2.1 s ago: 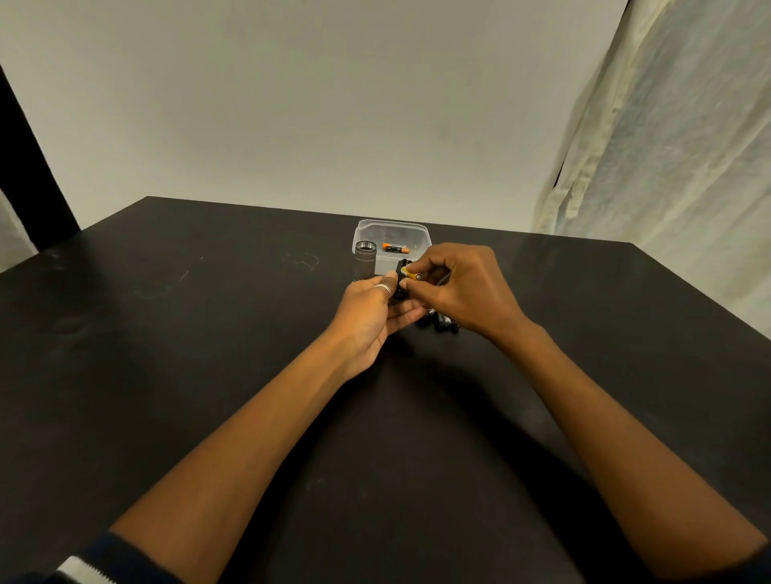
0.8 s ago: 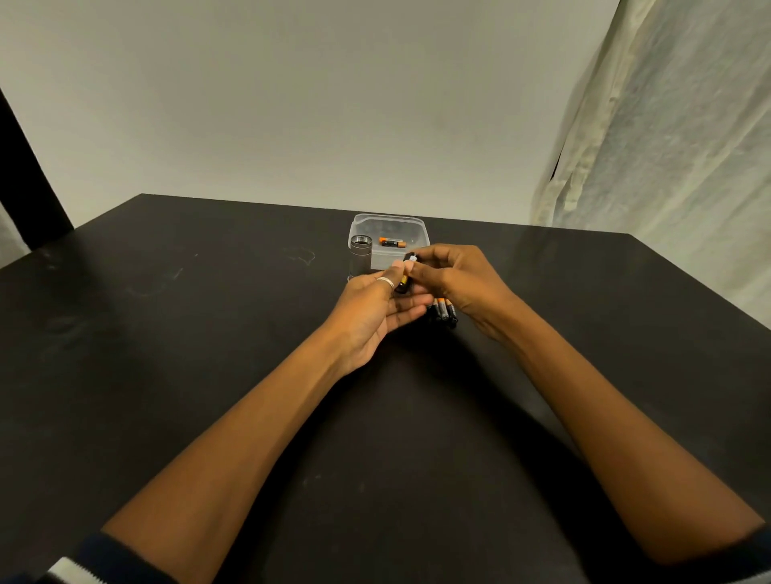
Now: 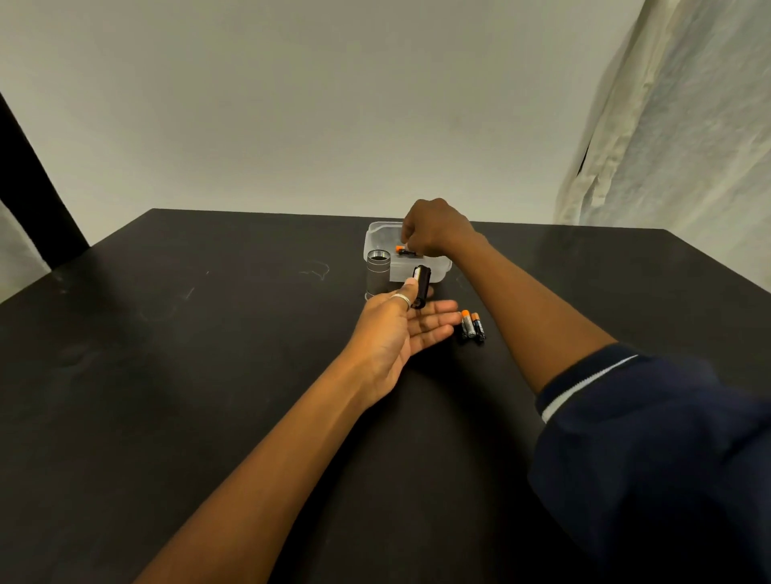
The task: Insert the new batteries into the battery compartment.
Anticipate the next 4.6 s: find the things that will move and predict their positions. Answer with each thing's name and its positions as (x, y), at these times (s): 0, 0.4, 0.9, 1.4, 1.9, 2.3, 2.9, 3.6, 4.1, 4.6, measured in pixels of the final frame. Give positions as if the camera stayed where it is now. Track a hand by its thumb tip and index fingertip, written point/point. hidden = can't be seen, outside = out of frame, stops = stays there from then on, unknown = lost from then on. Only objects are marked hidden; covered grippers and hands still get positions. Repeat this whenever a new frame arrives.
black and copper battery: (407, 253) (404, 246) (400, 238) (439, 244) (449, 270) (449, 275) (449, 265) (424, 290) (430, 292) (431, 290)
left hand: (411, 280)/(438, 294) (409, 277)/(436, 291) (410, 277)/(436, 290) (408, 280)/(435, 291) (404, 283)/(435, 286) (414, 283)/(435, 286) (413, 280)/(440, 283) (411, 279)/(432, 275) (414, 277)/(437, 278) (419, 275)/(443, 283)
right hand: (415, 243)/(411, 244) (409, 247)/(418, 244) (408, 242)/(406, 243) (442, 234)/(440, 219) (448, 268)/(442, 252) (443, 262)/(439, 249) (438, 247)/(452, 237) (420, 270)/(427, 267) (429, 272)/(424, 255) (426, 267)/(427, 258)

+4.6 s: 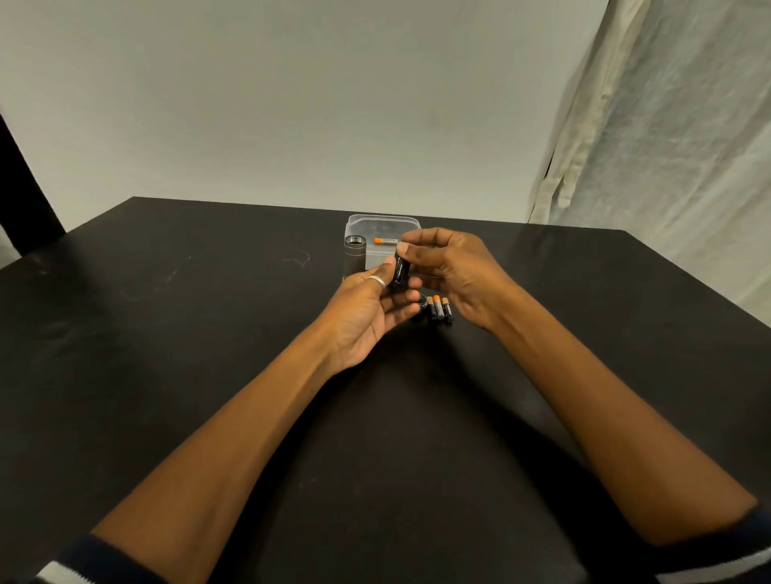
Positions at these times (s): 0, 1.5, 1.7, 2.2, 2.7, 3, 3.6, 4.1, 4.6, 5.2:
black cylindrical battery holder: (401, 267) (401, 267) (399, 264) (397, 269) (393, 267) (388, 268) (398, 265) (403, 269) (407, 263) (411, 247)
silver battery with orange end: (385, 241) (382, 245) (391, 243) (423, 233) (417, 240) (393, 268) (396, 265) (401, 271) (401, 270) hidden
left hand: (393, 259)/(415, 268) (388, 261)/(410, 269) (385, 259)/(408, 265) (390, 260)/(409, 265) (384, 261)/(411, 270) (382, 263)/(407, 265) (387, 262)/(410, 271) (395, 265)/(414, 272) (394, 258)/(413, 269) (376, 249)/(330, 227)
right hand: (399, 252)/(401, 244) (386, 243)/(383, 235) (385, 217)/(387, 222) (430, 221)/(431, 220) (425, 229)/(432, 224) (395, 263)/(403, 257) (388, 282)/(401, 241) (398, 277)/(402, 255) (405, 271)/(410, 243) (404, 257)/(413, 218)

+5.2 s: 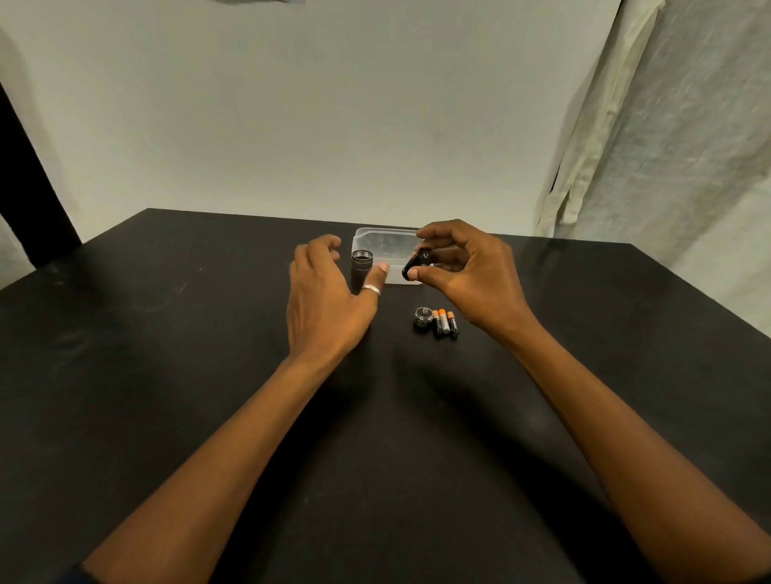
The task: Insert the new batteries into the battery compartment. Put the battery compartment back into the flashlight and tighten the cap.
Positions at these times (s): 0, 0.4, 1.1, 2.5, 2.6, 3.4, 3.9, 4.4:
black cylindrical battery holder: (417, 264) (427, 252) (416, 262) hidden hidden hidden hidden hidden
gray metal flashlight body: (360, 272) (361, 273) (383, 281) (378, 280) (380, 281) (382, 283) (384, 285) (386, 289)
round metal flashlight cap: (424, 318) (424, 318) (424, 318) (425, 271) (433, 263) (425, 267) (417, 274) (414, 278)
left hand: (383, 265)/(338, 243) (376, 280)/(359, 270) (391, 291)/(386, 259) (389, 291)/(382, 260) (390, 292)/(383, 260) (391, 296)/(388, 263) (389, 299)/(388, 266) (388, 302)/(387, 268)
right hand: (410, 273)/(420, 235) (442, 240)/(446, 239) (432, 251)/(436, 252) (420, 276)/(423, 263) (431, 262)/(430, 253) (426, 275)/(428, 258) (421, 284)/(415, 261) (421, 292)/(413, 266)

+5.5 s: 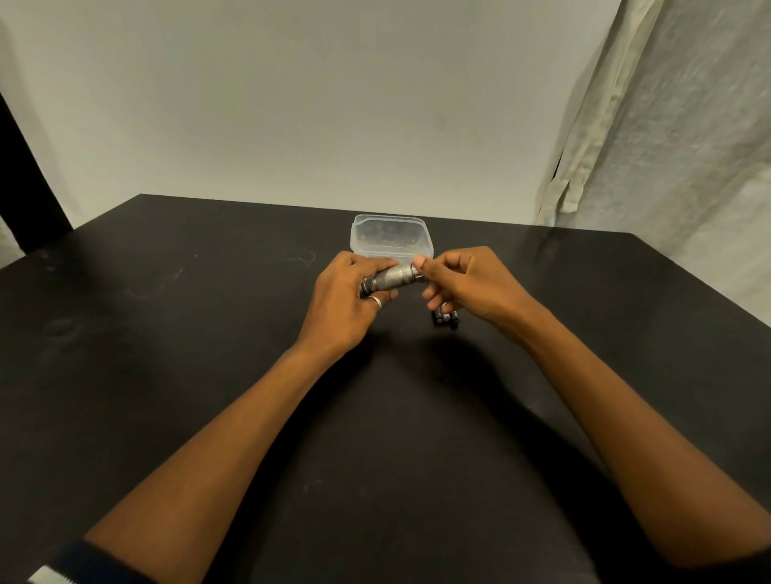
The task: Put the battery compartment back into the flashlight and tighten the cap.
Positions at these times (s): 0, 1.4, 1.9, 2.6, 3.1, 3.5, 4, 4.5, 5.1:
right hand: (416, 257)/(418, 282) (420, 282)/(416, 268) (419, 286)/(415, 265) (416, 265)/(425, 290) (417, 257)/(427, 291) (414, 268)/(427, 289) (417, 278)/(419, 274) (416, 282)/(419, 276) (413, 268)/(422, 285)

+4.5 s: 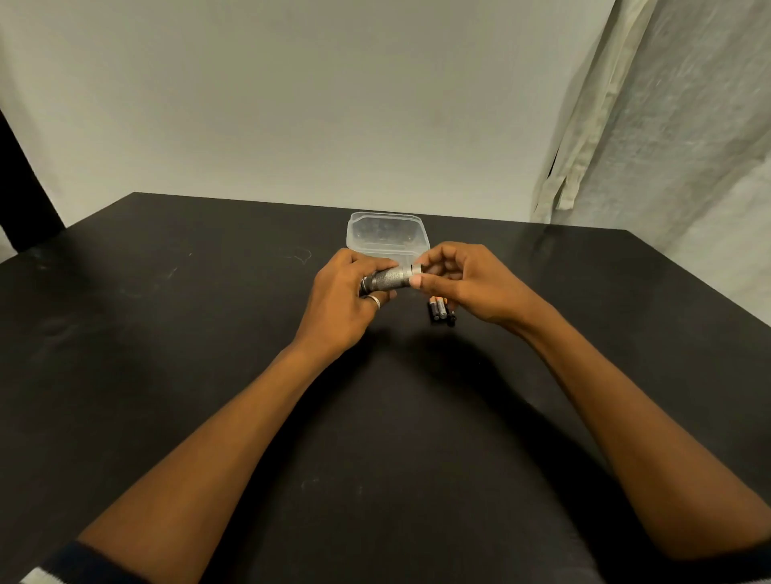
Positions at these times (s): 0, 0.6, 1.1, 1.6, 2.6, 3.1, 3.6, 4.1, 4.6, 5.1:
gray metal flashlight body: (387, 279) (389, 282) (388, 279) (390, 279) (393, 281) (381, 268) (367, 278) stops
round metal flashlight cap: (416, 272) (418, 280) (415, 276) (419, 278) (422, 281) (390, 271) (382, 279) stops
left hand: (390, 293)/(393, 259) (389, 295)/(393, 261) (388, 290)/(392, 259) (391, 290)/(396, 259) (391, 292)/(397, 260) (373, 285)/(389, 247) (375, 279)/(385, 238) (371, 283)/(393, 240) (377, 283)/(389, 243) (366, 288)/(385, 238)
right hand: (413, 279)/(416, 273) (410, 264)/(419, 282) (409, 272)/(420, 290) (418, 249)/(434, 301) (414, 244)/(421, 301) (393, 272)/(376, 248) (387, 284)/(374, 260) (395, 288)/(383, 267) (391, 289)/(381, 270) (388, 284)/(371, 263)

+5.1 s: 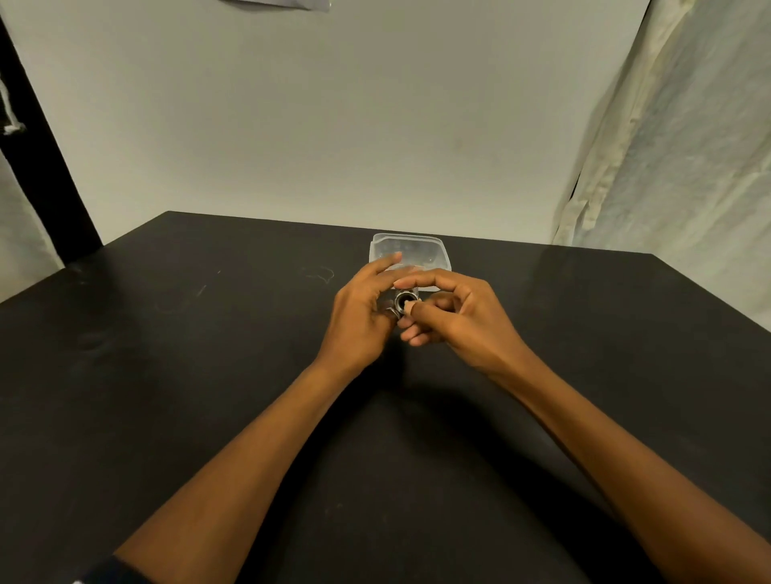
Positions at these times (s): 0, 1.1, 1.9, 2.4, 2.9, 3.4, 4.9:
gray metal flashlight body: (393, 301) (399, 298) (399, 290) (398, 297) (399, 298) (418, 280) (316, 217)
round metal flashlight cap: (407, 302) (396, 328) (400, 320) (401, 321) (399, 323) (431, 254) (318, 197)
left hand: (389, 310)/(409, 261) (404, 286)/(407, 290) (401, 275)/(399, 282) (405, 281)/(410, 296) (406, 283)/(407, 290) (399, 286)/(418, 284) (298, 237)/(304, 247)
right hand: (412, 307)/(395, 287) (399, 325)/(380, 306) (391, 323)/(387, 294) (407, 316)/(388, 294) (403, 320)/(385, 297) (420, 263)/(425, 240) (311, 232)/(316, 232)

